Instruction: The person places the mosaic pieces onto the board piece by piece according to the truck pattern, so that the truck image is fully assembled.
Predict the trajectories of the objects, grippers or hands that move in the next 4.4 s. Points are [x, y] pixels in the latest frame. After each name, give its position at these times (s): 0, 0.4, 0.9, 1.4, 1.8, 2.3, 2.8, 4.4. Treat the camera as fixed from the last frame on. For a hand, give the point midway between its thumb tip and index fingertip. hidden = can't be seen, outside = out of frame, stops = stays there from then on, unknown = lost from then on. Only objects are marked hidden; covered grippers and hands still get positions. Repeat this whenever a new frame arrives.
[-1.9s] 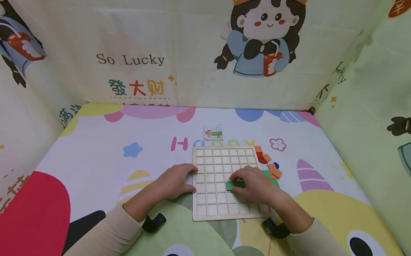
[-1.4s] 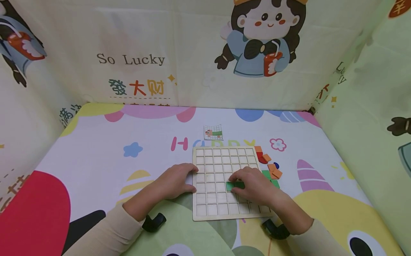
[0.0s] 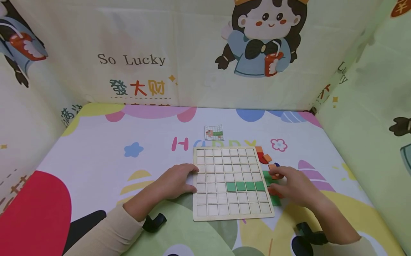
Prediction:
green square tile: [269, 182] [269, 182] [269, 182] [269, 182] [270, 183] [269, 184] [268, 183] [257, 176]
right hand: [269, 183] [277, 184] [274, 185] [272, 185] [267, 188] [268, 187] [268, 186] [258, 179]

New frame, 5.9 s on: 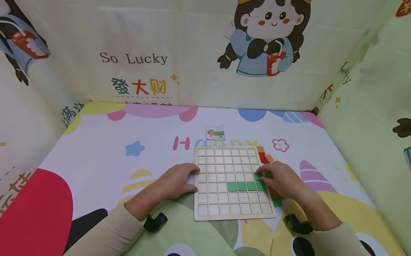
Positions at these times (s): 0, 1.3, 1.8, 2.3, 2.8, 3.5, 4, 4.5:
right hand: [259, 179] [270, 180] [275, 185] [276, 194] [277, 195] [277, 197] stops

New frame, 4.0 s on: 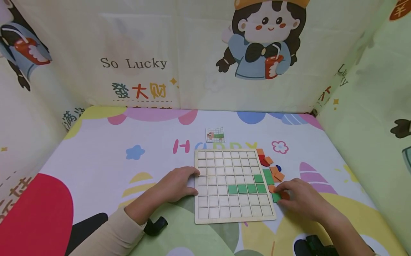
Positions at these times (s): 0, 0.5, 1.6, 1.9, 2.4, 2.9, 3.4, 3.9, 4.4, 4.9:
green square tile: [276, 197] [276, 197] [272, 188] [266, 183] [257, 178] [251, 177] stops
right hand: [277, 201] [277, 201] [275, 194] [268, 188] [258, 181] [253, 180] stops

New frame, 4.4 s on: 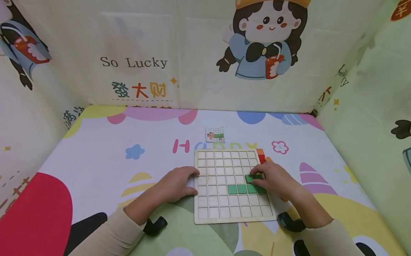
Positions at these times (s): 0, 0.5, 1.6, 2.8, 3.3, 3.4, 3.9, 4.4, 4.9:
right hand: [252, 181] [252, 181] [261, 176] [268, 176] stops

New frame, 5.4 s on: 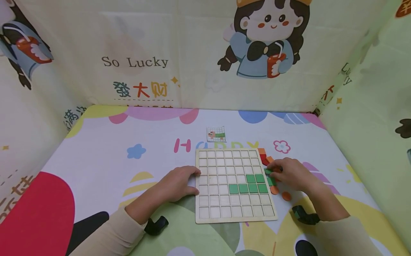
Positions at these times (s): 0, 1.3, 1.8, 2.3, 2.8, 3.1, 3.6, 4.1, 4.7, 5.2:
green square tile: [269, 172] [256, 172] [249, 175] [244, 176] [242, 177] stops
right hand: [270, 176] [257, 174] [249, 177] [245, 178] [243, 178] stops

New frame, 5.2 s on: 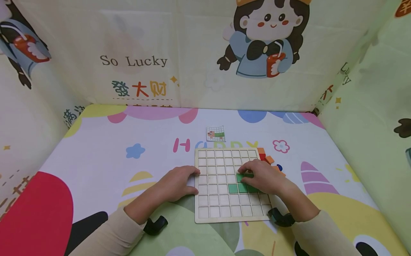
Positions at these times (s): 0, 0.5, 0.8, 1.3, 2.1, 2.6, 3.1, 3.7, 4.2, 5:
right hand: [241, 179] [240, 180] [240, 180] [241, 180] [255, 176] [268, 178] [271, 181] [270, 182] stops

